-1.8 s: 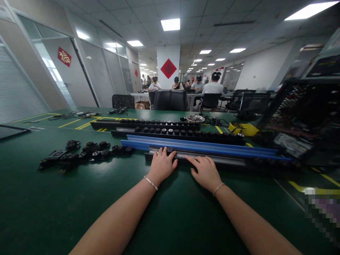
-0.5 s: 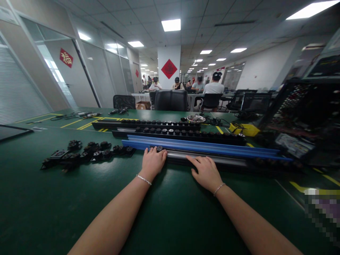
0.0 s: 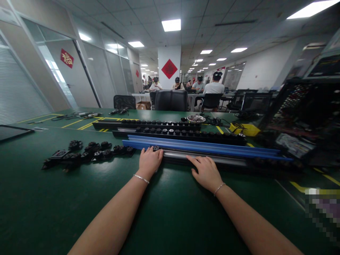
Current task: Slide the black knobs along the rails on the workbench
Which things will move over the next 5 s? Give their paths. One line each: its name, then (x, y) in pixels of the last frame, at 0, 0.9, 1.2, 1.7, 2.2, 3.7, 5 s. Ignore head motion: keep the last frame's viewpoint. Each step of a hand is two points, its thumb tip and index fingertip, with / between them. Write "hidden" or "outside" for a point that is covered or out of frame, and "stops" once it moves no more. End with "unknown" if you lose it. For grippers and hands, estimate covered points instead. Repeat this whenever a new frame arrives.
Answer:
black knob: (156, 149) (151, 148) (149, 147) (143, 147) hidden hidden hidden
black knob: (260, 162) (260, 162) (260, 162) (260, 162) (260, 162) hidden (245, 159)
left hand: (162, 152)/(161, 152) (157, 150)/(156, 154) (155, 149)/(154, 154) (148, 147)/(147, 152) (140, 149)/(140, 154) (162, 154)/(164, 152) (163, 154)/(164, 153)
right hand: (194, 168)/(187, 157) (194, 168)/(187, 157) (194, 168)/(187, 157) (194, 168)/(187, 157) (195, 167)/(190, 157) (242, 159)/(240, 155) (239, 158)/(245, 155)

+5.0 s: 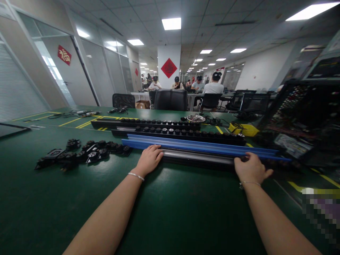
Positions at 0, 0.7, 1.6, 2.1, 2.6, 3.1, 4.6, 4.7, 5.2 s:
black knob: (245, 159) (237, 158) (231, 157) (228, 156) (222, 157) (221, 157) (213, 157) (211, 157) (208, 156)
right hand: (238, 158)/(244, 155) (232, 157)/(236, 154) (226, 157)/(230, 153) (222, 156)/(226, 153) (227, 153)/(227, 156) (228, 153)/(225, 160) (220, 155)/(216, 159) (220, 155)/(216, 159) (217, 156)/(212, 160)

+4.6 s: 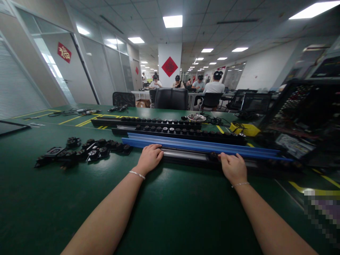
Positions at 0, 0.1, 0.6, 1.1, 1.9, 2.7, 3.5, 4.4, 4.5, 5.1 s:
black knob: (214, 157) (212, 157) (209, 156) (205, 155) (200, 155) (194, 153) (191, 153) (187, 152) (186, 152) (182, 152)
left hand: (163, 152)/(163, 155) (163, 152)/(163, 154) (163, 152)/(164, 152) (165, 153)/(167, 151) (166, 153)/(167, 150) (168, 154)/(169, 150) (172, 157)/(173, 148) (178, 165)/(184, 153) unknown
right hand: (221, 154)/(217, 159) (221, 155)/(217, 159) (218, 156)/(213, 159) (214, 157)/(209, 160) (208, 159)/(203, 158) (202, 162)/(196, 157) (198, 165)/(193, 157) (195, 167)/(189, 156) stops

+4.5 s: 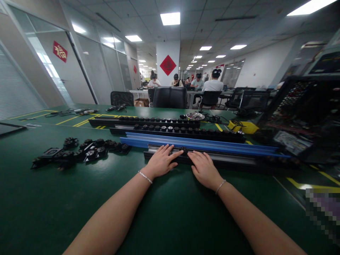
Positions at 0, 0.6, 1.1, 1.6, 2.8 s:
black knob: (185, 151) (181, 151) (180, 150) (177, 150) (170, 149)

